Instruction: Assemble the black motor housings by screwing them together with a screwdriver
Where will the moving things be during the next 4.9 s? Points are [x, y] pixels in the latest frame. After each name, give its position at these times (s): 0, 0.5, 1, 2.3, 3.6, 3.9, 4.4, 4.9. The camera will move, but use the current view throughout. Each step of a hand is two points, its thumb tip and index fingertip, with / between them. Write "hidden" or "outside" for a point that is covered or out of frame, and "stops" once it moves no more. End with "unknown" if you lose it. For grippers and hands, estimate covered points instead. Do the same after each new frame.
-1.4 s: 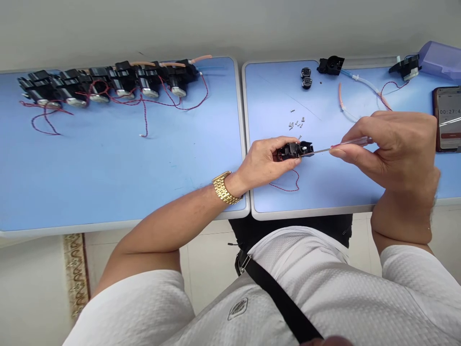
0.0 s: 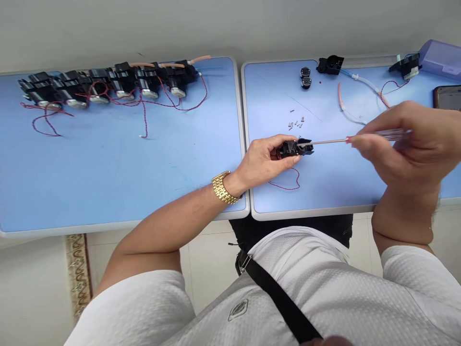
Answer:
black motor housing with red wire: [295, 148] [295, 142] [301, 155] [303, 173] [302, 154] stops
screwdriver with clear and red handle: [352, 140] [362, 130] [355, 105] [321, 112] [349, 118] [347, 121] stops
small metal screw: [292, 111] [292, 111] [292, 111] [292, 111] [295, 137] stops
left hand: [304, 160]/[299, 142] [304, 152]/[299, 141] [307, 171]/[309, 150] [304, 182]/[313, 171] [302, 166]/[311, 144] [302, 167]/[312, 146] [301, 165]/[310, 145] [301, 165]/[308, 146]
right hand: [347, 136]/[356, 145] [372, 116]/[361, 135] [360, 111]/[349, 103] [324, 114]/[313, 108] [358, 115]/[350, 115] [355, 119]/[347, 119] [350, 120]/[344, 125] [357, 118]/[345, 123]

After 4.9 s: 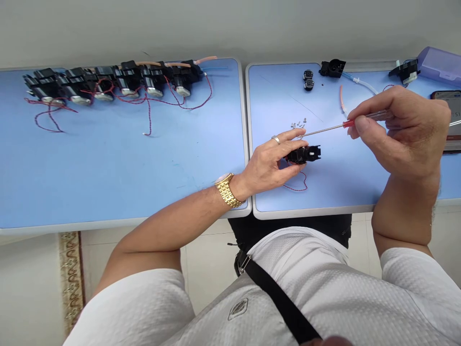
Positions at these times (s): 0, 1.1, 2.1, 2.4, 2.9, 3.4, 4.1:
screwdriver with clear and red handle: [349, 124] [343, 136] [340, 139] [337, 141] stops
small metal screw: [300, 136] [298, 147] hidden hidden hidden hidden hidden
right hand: [359, 119]/[348, 123] [352, 131]/[341, 144] [353, 132]/[336, 147] [341, 146]/[330, 151] [337, 138]/[336, 144] [331, 137]/[347, 146] [335, 137]/[332, 140]

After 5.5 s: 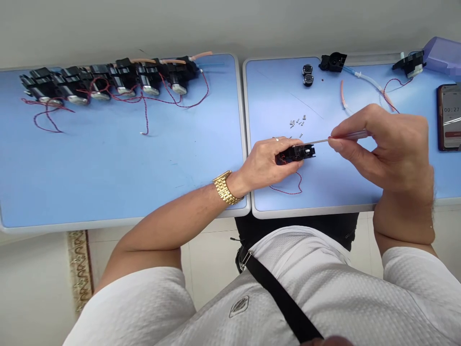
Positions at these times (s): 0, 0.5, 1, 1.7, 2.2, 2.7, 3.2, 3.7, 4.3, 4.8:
screwdriver with clear and red handle: [333, 139] [332, 138] [332, 137] [332, 137] [331, 137] [333, 137] [334, 137] [332, 140] [349, 103] [334, 114]
left hand: [299, 163]/[305, 148] [300, 162]/[306, 149] [298, 162]/[306, 150] [299, 162]/[306, 150] [298, 161]/[307, 150] [299, 162]/[307, 149] [300, 161]/[307, 148] [300, 161]/[307, 148] [302, 166]/[308, 151] [301, 169]/[309, 158]
right hand: [331, 140]/[337, 144] [335, 136]/[333, 140] [339, 134]/[329, 137] [335, 137]/[331, 141] [334, 139]/[333, 133] [332, 134]/[328, 129] [331, 131]/[336, 136] [326, 139]/[346, 142] [354, 106]/[350, 103] [335, 116]/[335, 116]

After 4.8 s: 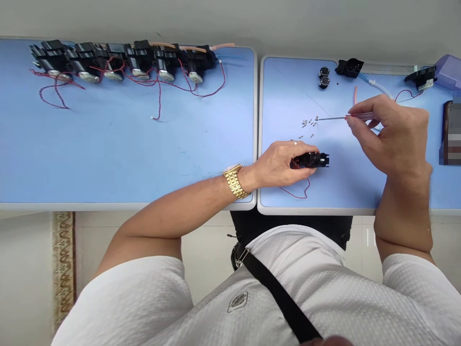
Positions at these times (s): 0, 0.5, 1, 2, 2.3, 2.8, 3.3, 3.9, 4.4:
black motor housing with red wire: [311, 161] [311, 160] [311, 160] [311, 142] stops
screwdriver with clear and red handle: [349, 117] [349, 117] [352, 114] [357, 135] stops
small metal screw: [317, 118] [318, 118] [316, 116] [303, 144] stops
left hand: [310, 169]/[319, 158] [311, 169]/[319, 158] [311, 169]/[319, 158] [318, 157]/[318, 137] [318, 156]/[318, 137] [319, 157]/[318, 138] stops
right hand: [349, 120]/[350, 119] [349, 119]/[349, 118] [356, 116]/[353, 116] [360, 135]/[365, 124] [359, 134]/[359, 127] [358, 134]/[359, 127] [359, 135]/[360, 127] [357, 136]/[358, 131] [356, 137]/[357, 134]

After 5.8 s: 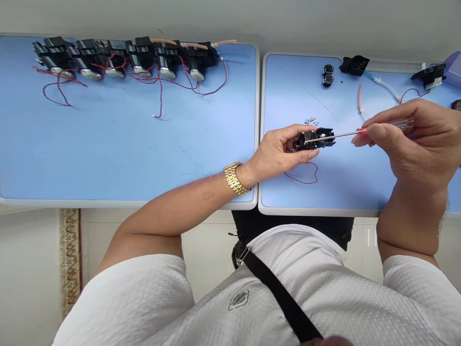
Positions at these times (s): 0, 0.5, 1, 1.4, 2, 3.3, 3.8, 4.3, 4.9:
screwdriver with clear and red handle: [361, 132] [360, 134] [359, 135] [361, 134] [376, 125] [376, 136] [375, 136] [375, 138] [379, 136]
small metal screw: [306, 141] [308, 142] [309, 144] [308, 143] [314, 131] [315, 145] stops
right hand: [357, 126]/[366, 122] [356, 128]/[364, 124] [356, 128]/[361, 129] [356, 128]/[363, 127] [376, 120]/[386, 110] [378, 135]/[387, 119] [378, 135]/[385, 121] [376, 135]/[380, 122] [376, 127]/[380, 127]

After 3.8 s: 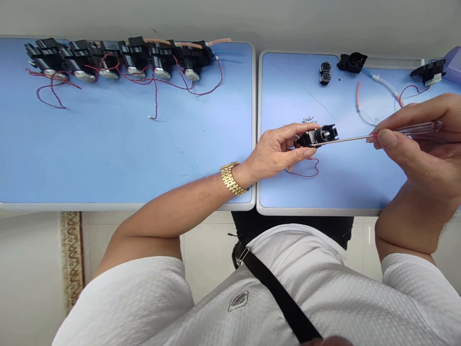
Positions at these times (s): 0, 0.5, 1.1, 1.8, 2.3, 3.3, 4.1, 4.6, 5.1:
black motor housing with red wire: [317, 136] [318, 137] [317, 138] [317, 138] [317, 139] [320, 143] [320, 143] [321, 146] [321, 149]
screwdriver with clear and red handle: [372, 136] [372, 137] [377, 135] [376, 137] [371, 138] [368, 137] [368, 136] [366, 136] [357, 135]
small metal screw: [311, 145] [314, 147] [314, 146] [315, 148] [314, 147] [313, 141] [311, 139] [310, 139] [305, 135]
left hand: [316, 157]/[322, 129] [317, 157]/[324, 130] [316, 159]/[323, 131] [317, 158]/[324, 130] [317, 157]/[323, 131] [320, 158]/[326, 138] [315, 141]/[324, 137] [319, 147]/[325, 142] [319, 143]/[328, 146]
right hand: [375, 134]/[382, 120] [374, 134]/[377, 121] [373, 126]/[378, 126] [373, 130]/[379, 121] [372, 133]/[376, 127] [367, 137]/[370, 124] [369, 136]/[374, 119] [364, 134]/[374, 118] [352, 139]/[355, 128]

